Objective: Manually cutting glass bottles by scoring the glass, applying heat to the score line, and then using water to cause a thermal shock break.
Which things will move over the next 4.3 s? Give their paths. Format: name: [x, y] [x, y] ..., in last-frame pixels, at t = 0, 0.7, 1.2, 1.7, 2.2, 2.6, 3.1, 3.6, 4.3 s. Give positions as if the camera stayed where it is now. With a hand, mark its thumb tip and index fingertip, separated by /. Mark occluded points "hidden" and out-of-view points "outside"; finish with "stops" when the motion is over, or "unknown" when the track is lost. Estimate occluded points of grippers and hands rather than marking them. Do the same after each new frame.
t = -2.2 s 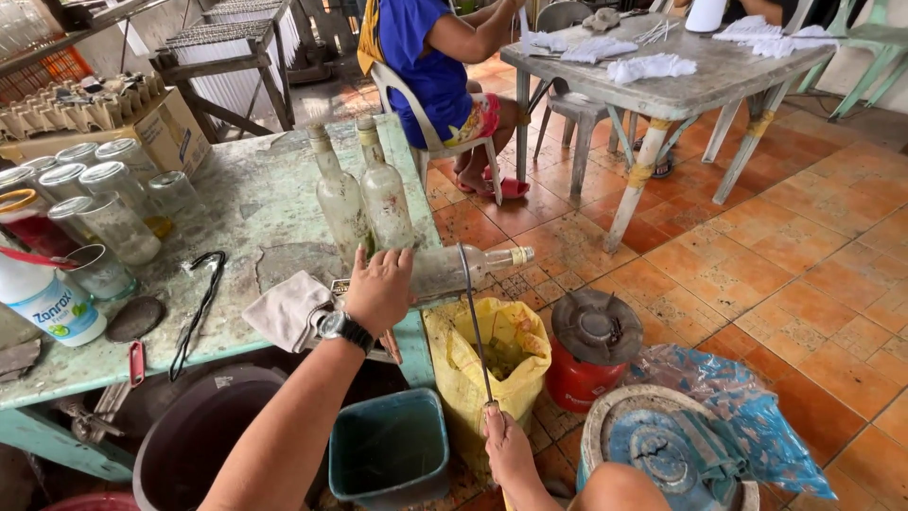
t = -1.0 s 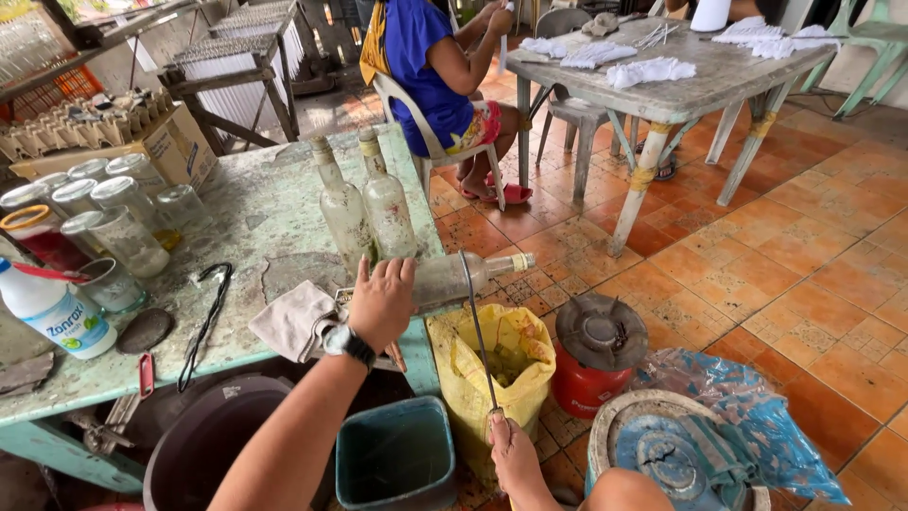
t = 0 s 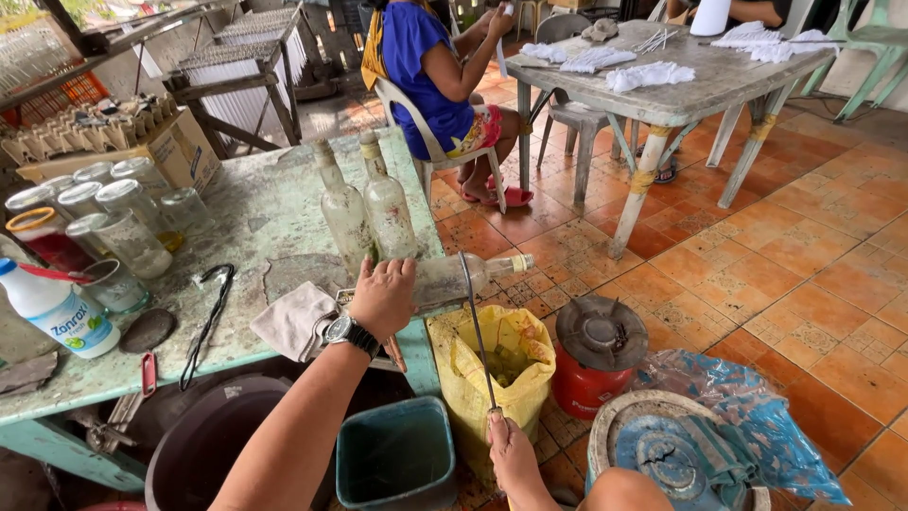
clear glass bottle: [441, 278] [443, 279] [442, 280] [442, 279] [442, 277] [443, 279] [440, 279] [441, 279] [417, 306]
metal loop rod with wooden handle: [487, 369] [486, 369] [487, 372] [486, 371] [487, 369] [487, 370] [487, 370] [518, 371] [531, 379]
left hand: [414, 305]/[413, 264] [417, 308]/[412, 258] [413, 305]/[412, 263] [409, 299]/[412, 263] [414, 304]/[409, 269] [411, 308]/[406, 261] [411, 312]/[404, 262] [411, 314]/[403, 268] [409, 337]/[378, 293]
right hand: [496, 409]/[494, 442] [497, 410]/[493, 443] [495, 410]/[492, 442] [495, 411]/[494, 443] [496, 409]/[495, 442] [495, 411]/[493, 443] [497, 411]/[493, 444] [521, 404]/[508, 436] [532, 405]/[514, 430]

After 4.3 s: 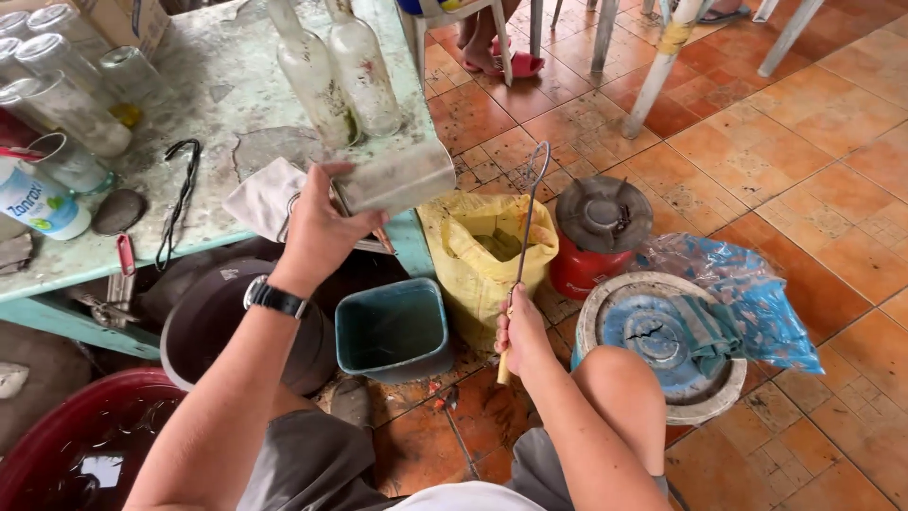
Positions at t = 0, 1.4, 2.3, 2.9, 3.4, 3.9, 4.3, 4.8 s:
clear glass bottle: [394, 179] [332, 285] [290, 276] [301, 276] stops
metal loop rod with wooden handle: [522, 258] [557, 176] [628, 264] [626, 264] stops
left hand: [386, 213]/[350, 164] [297, 301]/[298, 287] [255, 303]/[273, 287] [267, 302]/[277, 289] [274, 300]/[283, 286] stops
right hand: [522, 284]/[503, 307] [558, 259]/[556, 254] [643, 321]/[663, 317] [638, 319]/[654, 313] [634, 319]/[650, 315] [627, 320]/[647, 314] stops

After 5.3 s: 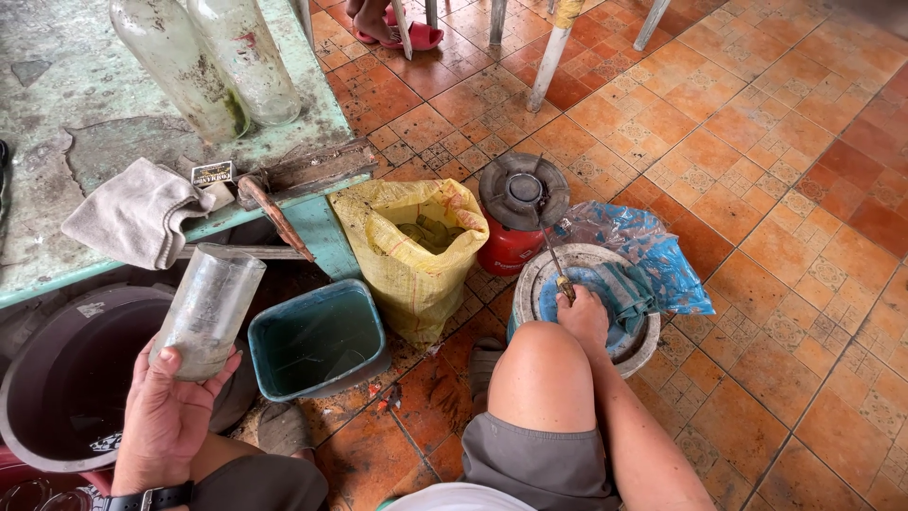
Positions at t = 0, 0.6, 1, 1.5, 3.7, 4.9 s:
metal loop rod with wooden handle: [548, 243] [547, 243] [546, 242] [547, 242] hidden [527, 273]
black twisted wire hook: [3, 163] [3, 163] [3, 163] [3, 163] [3, 163] outside
left hand: [167, 351]/[174, 330] [168, 350]/[174, 329] [165, 352]/[175, 326] [165, 351]/[175, 326] outside outside
right hand: [562, 294]/[576, 287] [558, 294]/[573, 287] [557, 295]/[574, 287] [552, 296]/[574, 286] [431, 326]/[436, 314] [374, 414]/[371, 399]

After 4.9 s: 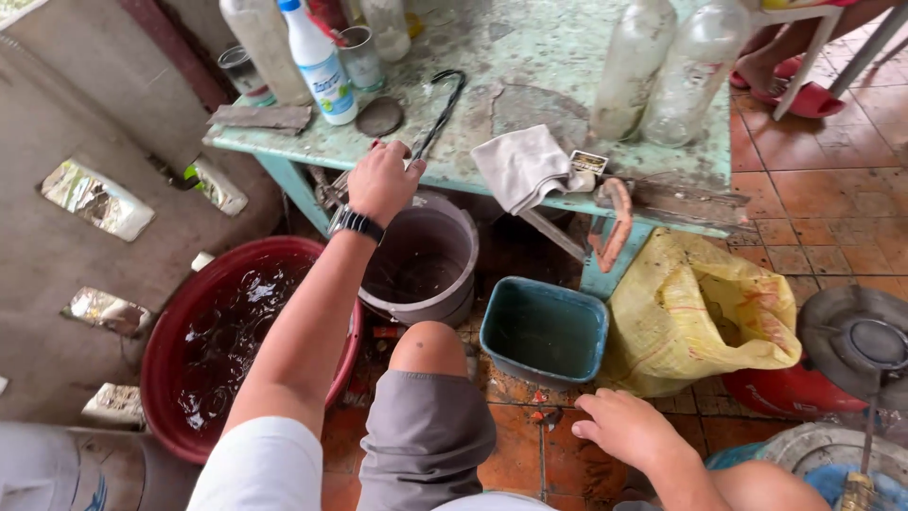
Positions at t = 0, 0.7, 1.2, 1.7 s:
black twisted wire hook: [438, 119] [348, 170] [234, 354] [256, 352]
left hand: [419, 163]/[402, 162] [293, 239]/[291, 240] [223, 399]/[227, 408] [240, 389]/[247, 393]
right hand: [579, 425]/[578, 410] [584, 424]/[585, 403] [590, 428]/[597, 418] [611, 437]/[620, 429]

